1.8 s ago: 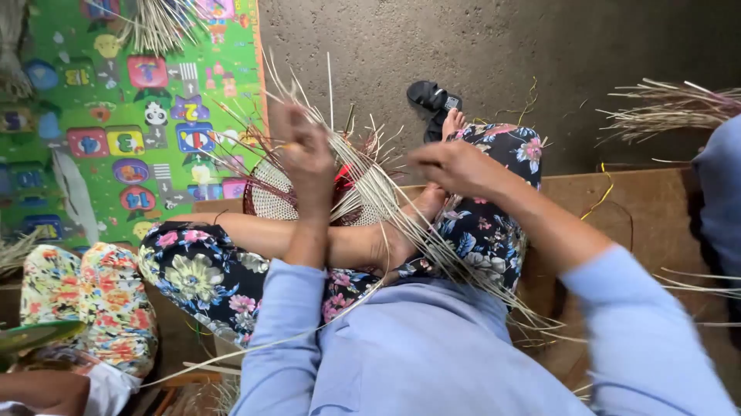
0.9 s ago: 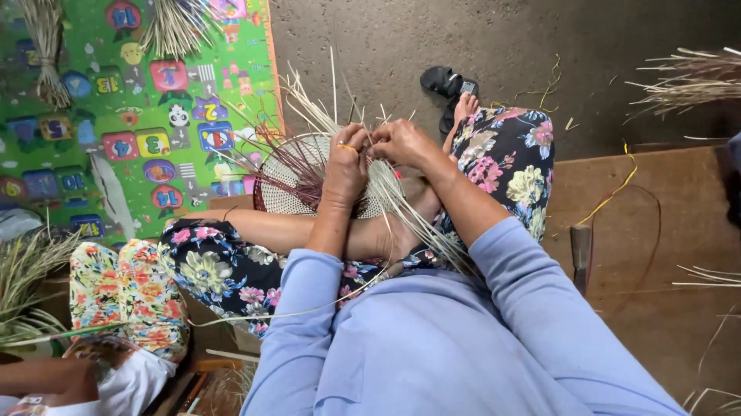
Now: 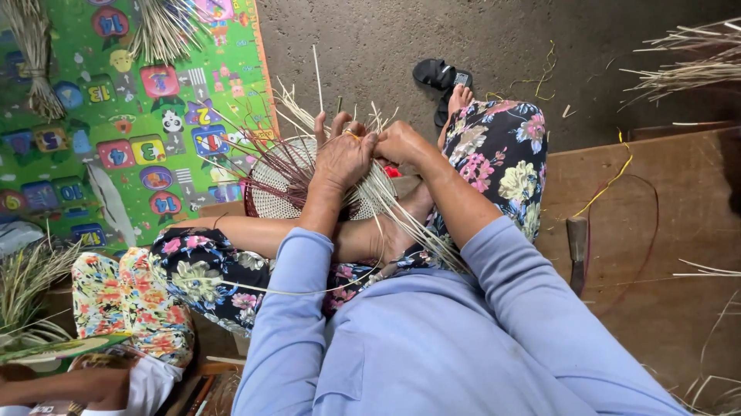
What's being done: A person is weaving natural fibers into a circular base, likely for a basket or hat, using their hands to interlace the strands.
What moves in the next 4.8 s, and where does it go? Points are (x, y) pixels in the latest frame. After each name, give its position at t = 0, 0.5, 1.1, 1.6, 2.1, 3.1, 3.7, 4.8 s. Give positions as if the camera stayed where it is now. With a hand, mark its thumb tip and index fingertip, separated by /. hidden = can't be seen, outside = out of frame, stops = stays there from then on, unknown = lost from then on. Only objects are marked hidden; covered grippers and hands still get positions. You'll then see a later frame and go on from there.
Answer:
left hand: (376, 136)/(368, 152) (361, 150)/(351, 156) (366, 155)/(360, 161) (365, 146)/(356, 154) (379, 144)/(378, 144) (362, 150)/(357, 154) (374, 134)/(369, 141) (368, 130)/(377, 137)

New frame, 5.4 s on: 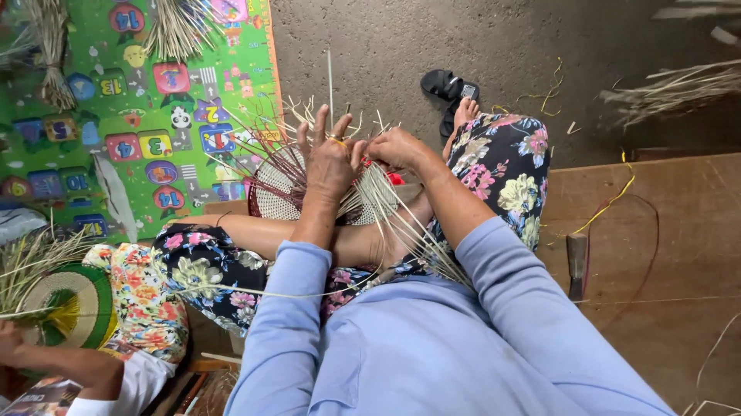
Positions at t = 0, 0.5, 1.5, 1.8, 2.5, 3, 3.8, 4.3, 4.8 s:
left hand: (365, 141)/(356, 148) (348, 150)/(346, 154) (355, 184)/(353, 180) (345, 185)/(344, 186) (341, 188)/(350, 182) (279, 191)/(282, 186) (156, 296)/(155, 287) (228, 238)/(227, 243) (355, 188)/(347, 180)
right hand: (372, 155)/(370, 159) (374, 157)/(370, 159) (364, 174)/(355, 159) (367, 168)/(359, 150) (367, 156)/(362, 148) (368, 158)/(370, 159) (365, 156)/(368, 158) (350, 204)/(340, 179) (353, 188)/(361, 175)

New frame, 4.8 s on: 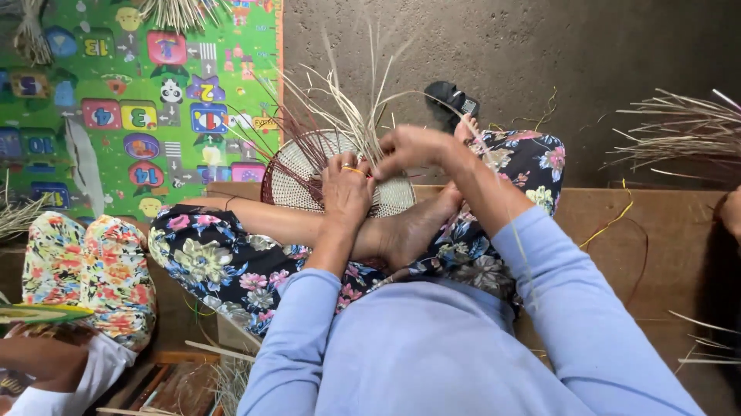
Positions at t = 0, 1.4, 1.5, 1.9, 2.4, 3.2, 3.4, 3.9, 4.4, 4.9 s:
left hand: (374, 182)/(367, 173) (371, 176)/(367, 172) (373, 178)/(369, 172) (373, 182)/(367, 174) (376, 175)/(365, 170) (387, 171)/(378, 165) (376, 169)/(367, 168) stops
right hand: (379, 181)/(386, 170) (380, 172)/(388, 170) (381, 169)/(385, 167) (382, 164)/(387, 164) (391, 180)/(399, 174) (387, 169)/(392, 164) (395, 176)/(399, 170) (388, 158)/(396, 156) (392, 165)/(394, 163) (394, 153)/(399, 156)

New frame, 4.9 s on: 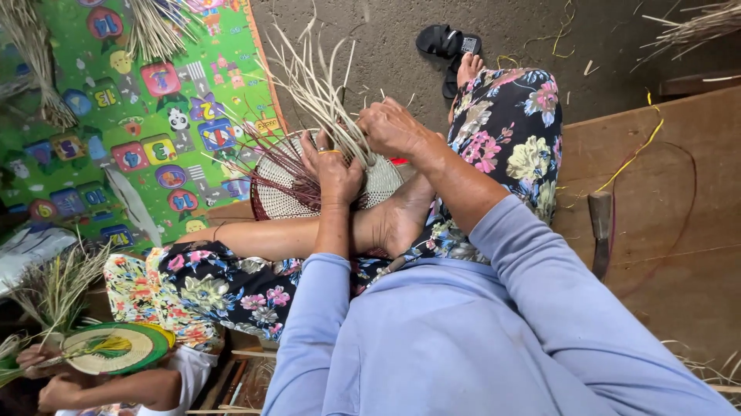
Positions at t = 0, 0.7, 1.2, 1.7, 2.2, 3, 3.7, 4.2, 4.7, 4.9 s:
round cream and maroon woven piece with loose fibers: (328, 183) (329, 182) (329, 184) (328, 183) (328, 182) (322, 184) (302, 204) (324, 181) (313, 185) (319, 184)
left hand: (359, 160)/(349, 156) (362, 156)/(355, 148) (362, 162)/(353, 161) (361, 156)/(352, 146) (365, 156)/(352, 153) (359, 155)/(347, 151) (285, 122)/(310, 106) (217, 65)/(149, 59) (368, 144)/(356, 127) (368, 141)/(363, 136)
right hand: (366, 138)/(373, 139) (369, 133)/(376, 137) (366, 139)/(370, 141) (364, 144)/(365, 146) (364, 130)/(356, 135) (363, 152)/(361, 148) (387, 219)/(402, 244) (435, 180)/(423, 180) (354, 119)/(353, 123) (344, 59)/(333, 49)

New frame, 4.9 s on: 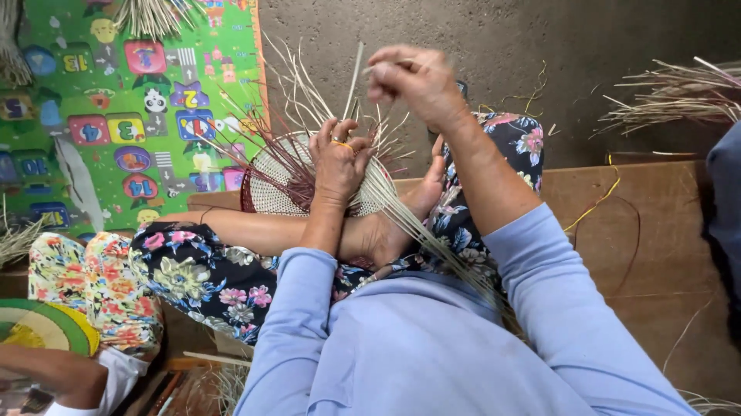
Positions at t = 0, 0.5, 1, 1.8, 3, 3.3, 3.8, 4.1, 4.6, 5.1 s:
left hand: (372, 152)/(368, 147) (369, 139)/(364, 139) (379, 135)/(367, 152) (369, 157)/(363, 162) (371, 150)/(358, 154) (369, 159)/(364, 156) (372, 129)/(371, 138) (373, 130)/(365, 139) (371, 156)/(362, 156) (323, 147)/(320, 156)
right hand: (377, 70)/(368, 61) (374, 150)/(370, 149) (375, 151)/(373, 156) (373, 154)/(367, 156) (371, 156)/(368, 157) (374, 156)/(369, 157) (373, 148)/(370, 148) (373, 147)/(373, 151) (373, 155)/(369, 158) (372, 159)/(367, 157)

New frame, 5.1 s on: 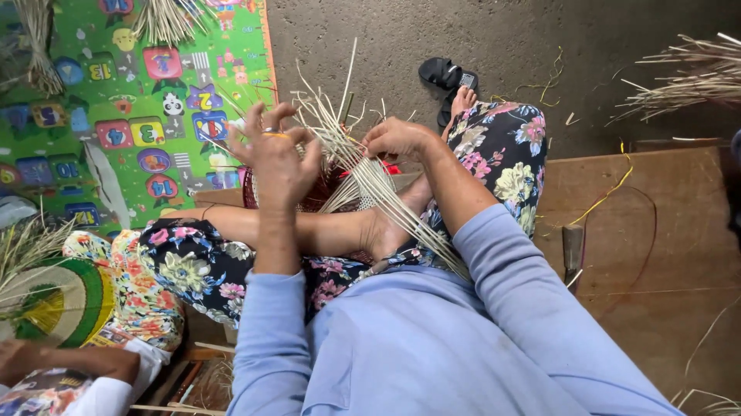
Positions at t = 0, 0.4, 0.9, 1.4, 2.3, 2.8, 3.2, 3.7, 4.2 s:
left hand: (316, 143)/(313, 151) (350, 161)/(343, 163) (345, 175)/(342, 176) (342, 179)/(345, 174) (332, 148)/(327, 151) (344, 161)/(343, 167) (334, 170)/(329, 169) (336, 178)/(338, 181) (340, 183)/(335, 183)
right hand: (368, 153)/(364, 151) (365, 158)/(362, 155) (360, 158)/(353, 145) (352, 168)/(342, 148) (351, 162)/(349, 148) (352, 160)/(347, 146) (352, 157)/(349, 143) (347, 171)/(342, 159) (349, 168)/(346, 158)

